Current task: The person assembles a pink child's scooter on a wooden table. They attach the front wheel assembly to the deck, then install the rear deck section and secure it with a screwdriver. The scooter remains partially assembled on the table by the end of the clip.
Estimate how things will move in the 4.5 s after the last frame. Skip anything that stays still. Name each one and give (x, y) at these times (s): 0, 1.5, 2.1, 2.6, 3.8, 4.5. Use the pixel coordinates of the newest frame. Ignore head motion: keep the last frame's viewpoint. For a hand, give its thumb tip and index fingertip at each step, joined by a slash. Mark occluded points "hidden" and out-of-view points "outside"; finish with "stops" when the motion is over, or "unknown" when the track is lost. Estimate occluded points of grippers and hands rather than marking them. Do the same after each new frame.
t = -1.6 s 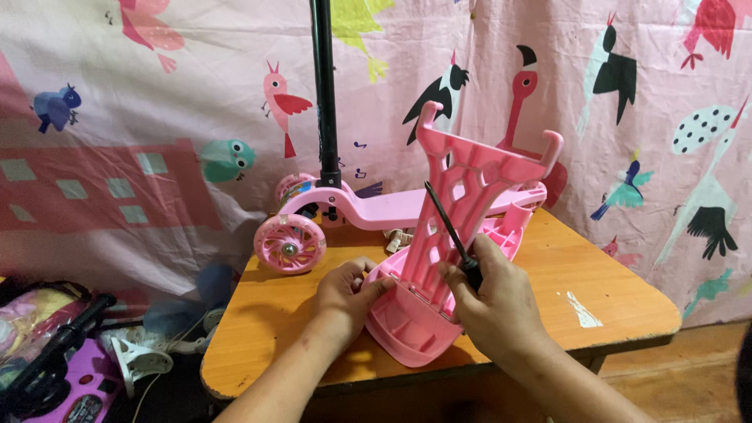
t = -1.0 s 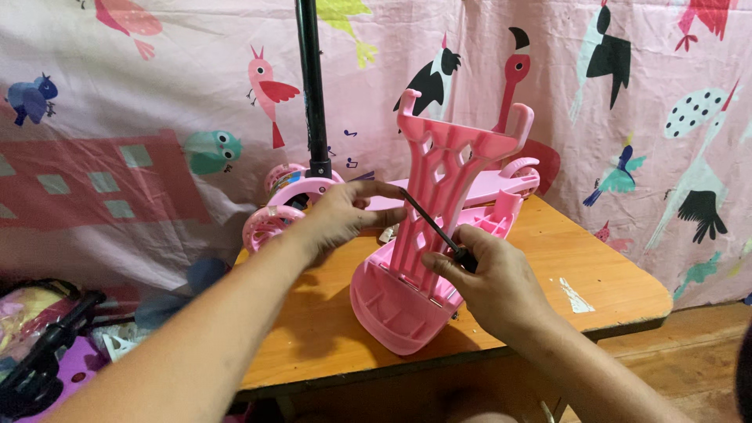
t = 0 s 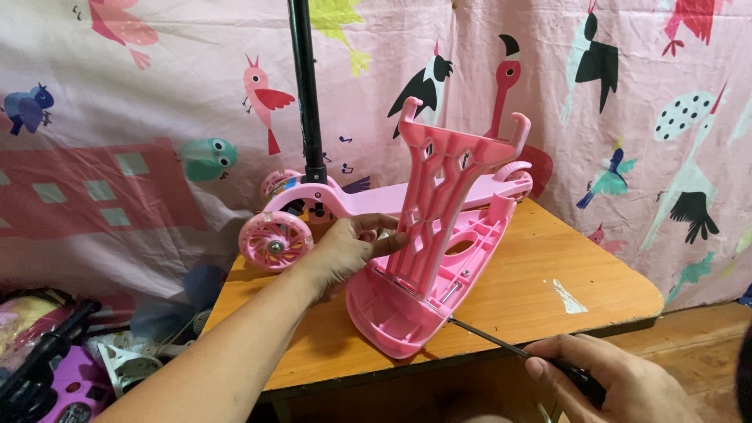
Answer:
black-handled screwdriver: (535, 358) (516, 349) (513, 353) (497, 362) (506, 360) (505, 361)
left hand: (407, 240)/(408, 233) (396, 241)/(402, 235) (398, 240)/(403, 235) (397, 236)/(399, 230) (341, 253)/(349, 238) (350, 252)/(346, 248)
right hand: (535, 372)/(539, 358) (523, 350)/(527, 351) (517, 362)/(514, 366) (513, 344)/(507, 364) (500, 337)/(503, 371) (501, 344)/(501, 372)

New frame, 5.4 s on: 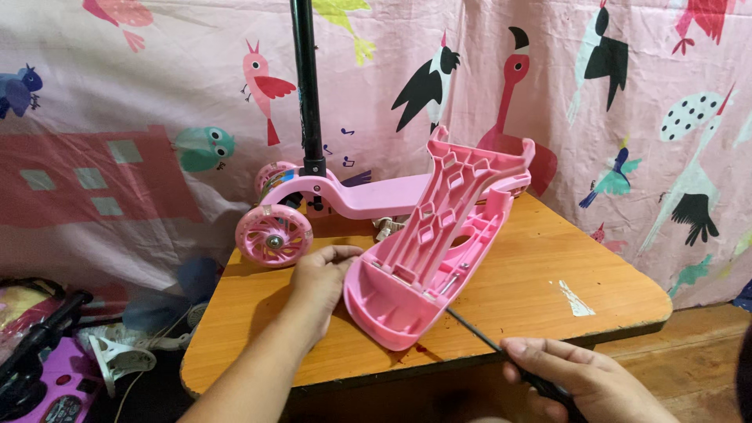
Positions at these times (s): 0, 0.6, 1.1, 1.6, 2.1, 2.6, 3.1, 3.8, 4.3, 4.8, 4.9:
pink plastic scooter seat with hinged support: (428, 249) (456, 252) (464, 253) (484, 256) (506, 263) (544, 254) (538, 256) (528, 257) (437, 244) (407, 240) (410, 239)
black-handled screwdriver: (515, 362) (564, 361) (577, 364) (611, 362) (649, 361) (685, 351) (695, 307) (595, 305) (505, 303) (473, 325) (473, 327)
left hand: (359, 257)/(362, 252) (391, 294)/(395, 270) (392, 271)/(398, 254) (407, 307)/(394, 257) (419, 319)/(420, 265) (445, 317)/(424, 260) (490, 285)/(488, 272) (468, 263)/(459, 262) (374, 248)/(377, 252) (337, 242)/(342, 246) (338, 242)/(342, 247)
right hand: (518, 348)/(511, 370) (569, 346)/(565, 370) (589, 350)/(575, 351) (617, 361)/(610, 367) (653, 352)/(652, 363) (679, 342)/(675, 354) (683, 318)/(670, 329) (586, 277)/(565, 278) (498, 279)/(487, 270) (473, 346)/(465, 319) (474, 349)/(470, 320)

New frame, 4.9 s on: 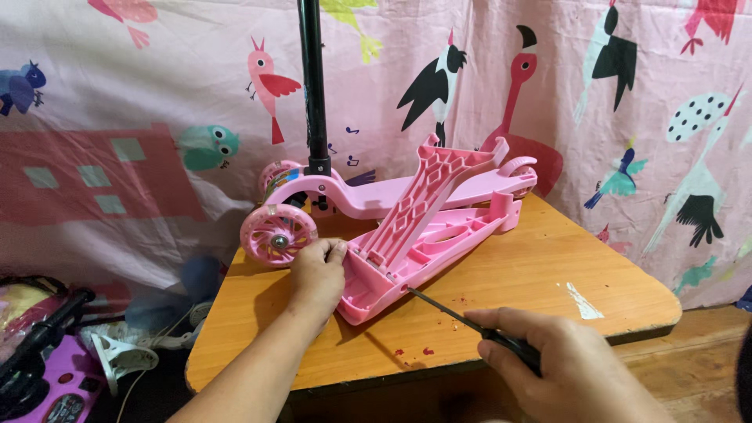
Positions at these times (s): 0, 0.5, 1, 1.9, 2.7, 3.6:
black-handled screwdriver: (482, 330) (464, 332) (463, 330) (460, 333) (467, 333) (466, 328)
right hand: (483, 353)/(478, 324) (463, 339)/(460, 334) (470, 329)/(484, 350) (444, 335)/(460, 335) (460, 330)/(471, 334) (448, 338)/(466, 331)

